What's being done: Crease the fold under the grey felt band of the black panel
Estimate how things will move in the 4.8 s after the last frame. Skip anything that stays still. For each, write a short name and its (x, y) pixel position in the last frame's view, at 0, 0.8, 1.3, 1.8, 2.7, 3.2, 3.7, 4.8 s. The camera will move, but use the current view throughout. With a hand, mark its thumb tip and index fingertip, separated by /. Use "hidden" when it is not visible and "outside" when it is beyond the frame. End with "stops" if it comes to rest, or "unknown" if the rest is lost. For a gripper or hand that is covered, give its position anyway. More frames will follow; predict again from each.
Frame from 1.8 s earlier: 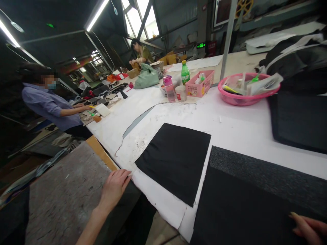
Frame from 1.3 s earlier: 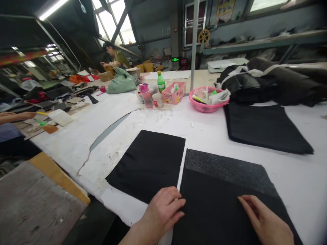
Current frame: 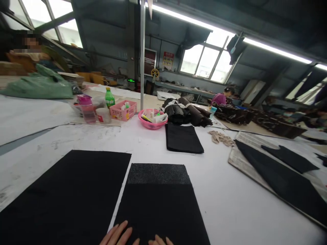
black fabric panel: (158, 214) (165, 220) (164, 221) (164, 219) (161, 230) (162, 221) (164, 215) (164, 213)

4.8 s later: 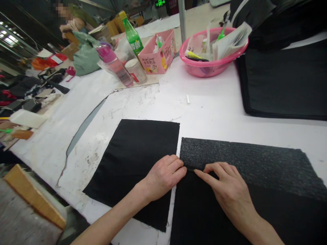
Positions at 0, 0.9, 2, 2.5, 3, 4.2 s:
black fabric panel: (243, 214) (244, 216) (243, 220) (254, 231) stops
left hand: (183, 171)/(185, 172) (184, 172)/(187, 171) (178, 174)/(182, 170) (186, 179)/(194, 171) (185, 179)/(195, 170) (192, 182)/(205, 173)
right hand: (209, 175)/(197, 172) (208, 176)/(196, 169) (205, 178)/(193, 170) (210, 178)/(199, 171) (215, 179)/(207, 171) (231, 182)/(217, 176)

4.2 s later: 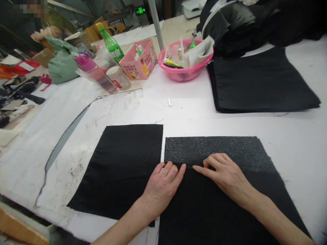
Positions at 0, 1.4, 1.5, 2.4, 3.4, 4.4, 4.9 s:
black fabric panel: (222, 208) (231, 214) (230, 214) (232, 214) (236, 212) (239, 213) (243, 211)
left hand: (175, 176)/(185, 166) (193, 177)/(206, 169) (193, 177)/(207, 168) (201, 178)/(218, 171) (214, 179)/(231, 172) (229, 181)/(249, 174) (236, 182)/(256, 175)
right hand: (206, 170)/(195, 167) (229, 173)/(216, 169) (233, 173)/(219, 169) (243, 175)/(229, 171) (259, 177)/(242, 172) (282, 182)/(264, 174) (289, 184)/(270, 176)

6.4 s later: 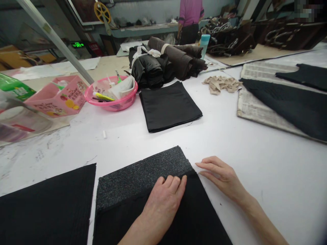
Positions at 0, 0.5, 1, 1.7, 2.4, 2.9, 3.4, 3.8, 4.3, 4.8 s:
black fabric panel: (161, 218) (162, 220) (164, 220) (162, 220) (164, 219) (162, 221) (160, 230) (159, 235) (161, 241) outside
left hand: (176, 190)/(186, 176) (177, 189)/(187, 175) (179, 189)/(187, 175) (182, 188)/(190, 174) (182, 188)/(191, 173) (184, 188)/(193, 174) (183, 190)/(190, 177) (173, 203)/(182, 189) (156, 224)/(171, 210) (181, 204)/(182, 187)
right hand: (203, 172)/(196, 166) (199, 174)/(193, 175) (200, 174)/(194, 175) (200, 175)/(194, 174) (201, 175)/(195, 176) (209, 173)/(199, 170) (207, 182)/(194, 173) (209, 179)/(197, 172) (194, 176)/(194, 178) (200, 199)/(201, 191)

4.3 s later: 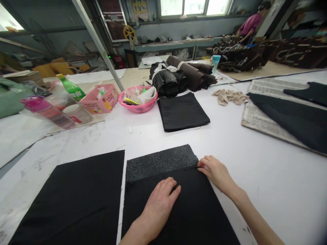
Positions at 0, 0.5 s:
black fabric panel: (174, 208) (173, 214)
left hand: (170, 196)/(182, 188) (191, 180)/(191, 170)
right hand: (201, 167)/(200, 168) (205, 178)/(206, 174)

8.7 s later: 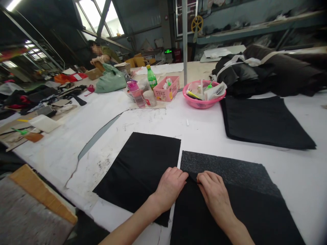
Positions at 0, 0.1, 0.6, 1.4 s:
left hand: (185, 181)/(188, 179) (186, 177)/(191, 172) (191, 181)/(188, 180) (191, 182)/(188, 177)
right hand: (201, 181)/(198, 184) (201, 181)/(198, 185) (218, 186)/(224, 186) (201, 180)/(198, 174)

